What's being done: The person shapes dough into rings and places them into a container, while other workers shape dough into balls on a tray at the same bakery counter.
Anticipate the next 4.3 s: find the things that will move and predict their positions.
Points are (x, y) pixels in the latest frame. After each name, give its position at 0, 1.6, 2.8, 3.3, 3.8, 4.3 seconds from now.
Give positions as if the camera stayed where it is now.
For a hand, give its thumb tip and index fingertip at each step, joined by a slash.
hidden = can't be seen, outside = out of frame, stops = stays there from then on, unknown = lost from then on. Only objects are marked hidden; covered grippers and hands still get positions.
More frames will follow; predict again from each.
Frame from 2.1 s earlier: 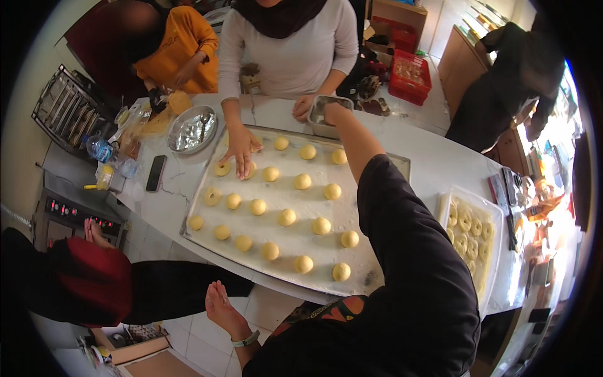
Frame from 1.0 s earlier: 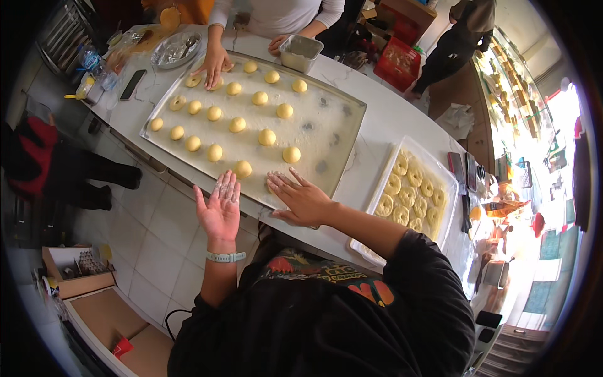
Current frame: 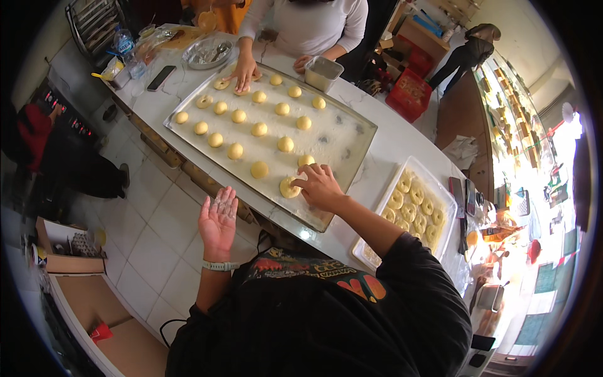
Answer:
yellow dough piece: (289, 188) (319, 252) (326, 271) (336, 276) (352, 275) (361, 277)
left hand: (206, 198)/(223, 189) (323, 258)/(323, 249) (322, 265)/(322, 256) (329, 263)/(328, 257) (343, 263)/(344, 260) (356, 262)/(354, 262)
right hand: (305, 190)/(294, 185) (329, 263)/(332, 248) (334, 269)/(331, 255) (343, 266)/(338, 256) (359, 268)/(354, 256) (367, 273)/(363, 260)

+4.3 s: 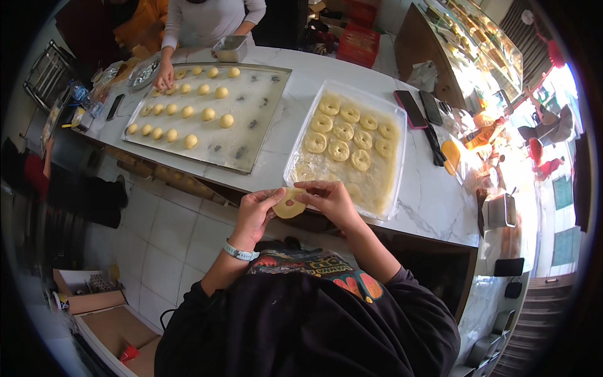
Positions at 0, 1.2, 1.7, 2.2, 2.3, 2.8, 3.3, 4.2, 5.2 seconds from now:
yellow dough piece: (288, 203) (283, 198) (387, 162) (382, 167) stops
left hand: (281, 190)/(284, 192) (236, 183)/(250, 179) (218, 206)/(231, 204) (215, 207)/(227, 207) (212, 203)/(224, 203) (203, 200)/(215, 203) (143, 181)/(152, 180) (180, 117)/(207, 118) (167, 126)/(186, 122)
right hand: (298, 198)/(294, 188) (296, 185)/(284, 188) (386, 165)/(383, 156) (404, 160)/(396, 150) (404, 163)/(398, 153) (321, 118)/(320, 111) (239, 48)/(241, 48) (200, 139)/(203, 124) (218, 146)/(228, 123)

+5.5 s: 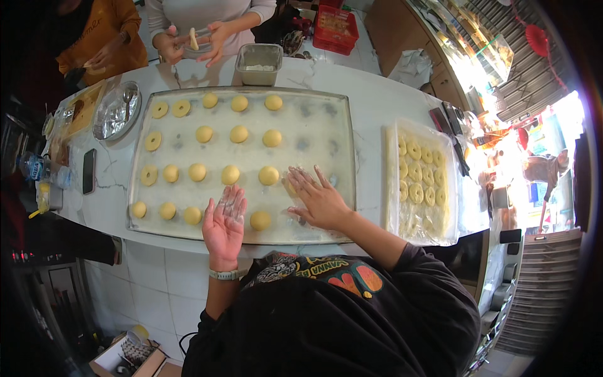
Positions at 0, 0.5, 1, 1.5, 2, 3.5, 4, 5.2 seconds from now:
yellow dough piece: (297, 185) (302, 184) (302, 184) (313, 204) (392, 233) (417, 265) (423, 265) (417, 264)
left hand: (209, 201)/(229, 187) (208, 202)/(224, 188) (224, 205)/(243, 196) (306, 211)/(312, 207) (391, 234)/(389, 226) (417, 259)/(416, 251) (423, 257)/(420, 252) (417, 256)/(414, 253)
right hand: (291, 209)/(294, 176) (317, 186)/(308, 174) (309, 197)/(304, 187) (316, 217)/(318, 202) (395, 256)/(395, 240) (426, 265)/(427, 255) (431, 262)/(427, 250) (425, 260)/(421, 251)

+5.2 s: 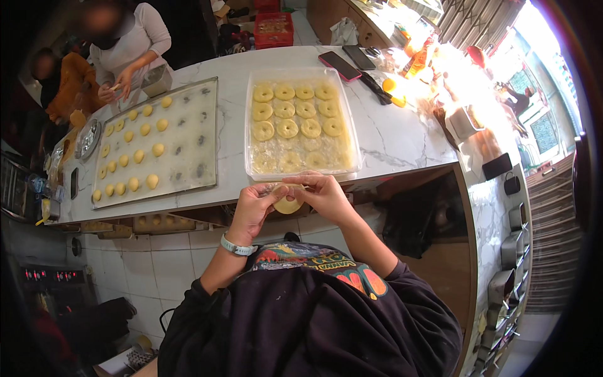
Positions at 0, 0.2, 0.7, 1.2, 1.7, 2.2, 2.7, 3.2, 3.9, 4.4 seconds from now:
yellow dough piece: (288, 199) (289, 199) (281, 196) (275, 200) (268, 205) (284, 148) (265, 142) stops
left hand: (281, 188)/(285, 188) (281, 186)/(285, 188) (271, 185)/(276, 188) (265, 187)/(270, 191) (262, 192)/(267, 196) (211, 194)/(219, 188) (200, 209)/(208, 204) (161, 206)/(169, 202) (108, 213)/(116, 208) (134, 151)/(157, 141)
right hand: (293, 190)/(288, 182) (295, 189)/(290, 180) (292, 194)/(288, 183) (284, 198)/(281, 186) (275, 196)/(273, 183) (284, 150)/(283, 150) (275, 144)/(273, 136) (240, 78)/(239, 73) (165, 84)/(167, 84) (160, 153)/(161, 136)

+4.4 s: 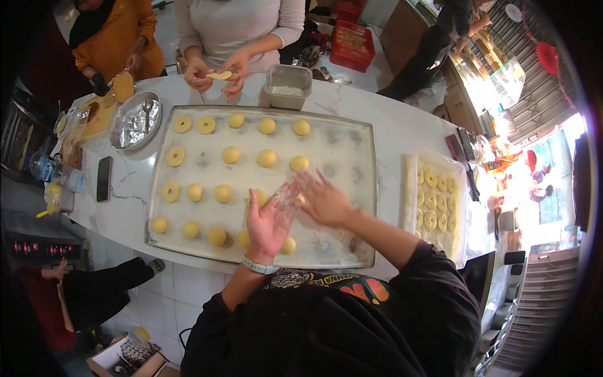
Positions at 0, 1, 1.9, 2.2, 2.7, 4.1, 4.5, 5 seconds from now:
yellow dough piece: (300, 165) (298, 163) (295, 164) (299, 161) (323, 201) (443, 271) (442, 277) (433, 283)
left hand: (250, 191)/(288, 185) (219, 220)/(239, 205) (227, 226)/(244, 213) (234, 220)/(252, 208) (304, 204)/(312, 200) (426, 265)/(427, 255) (430, 267)/(430, 260) (419, 274)/(418, 268)
right hand: (295, 206)/(293, 177) (298, 176)/(295, 152) (307, 168)/(299, 164) (302, 173)/(298, 163) (319, 214)/(322, 201) (445, 270)/(445, 259) (440, 275)/(442, 264) (431, 276)/(426, 267)

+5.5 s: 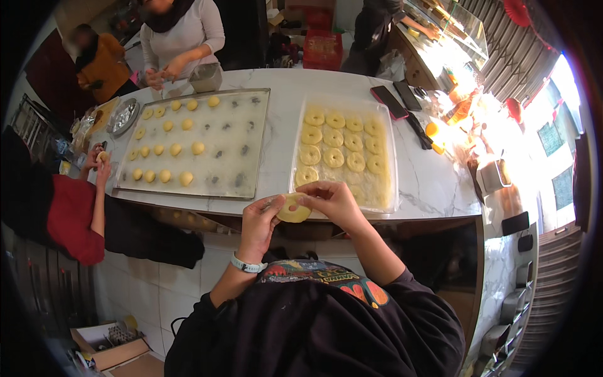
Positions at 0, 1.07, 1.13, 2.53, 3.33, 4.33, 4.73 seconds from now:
yellow dough piece: (293, 207) (321, 206) (323, 206) (334, 183) hidden hidden hidden
left hand: (280, 199)/(285, 197) (314, 194)/(317, 196) (316, 195)/(319, 196) (221, 190)/(229, 187) (138, 209)/(146, 206) (138, 224)/(145, 221) (147, 218)/(154, 215)
right hand: (303, 201)/(299, 193) (330, 203)/(326, 193) (331, 202)/(327, 193) (349, 185)/(342, 181) (197, 192)/(191, 171) (200, 181)/(195, 181) (200, 190)/(197, 183)

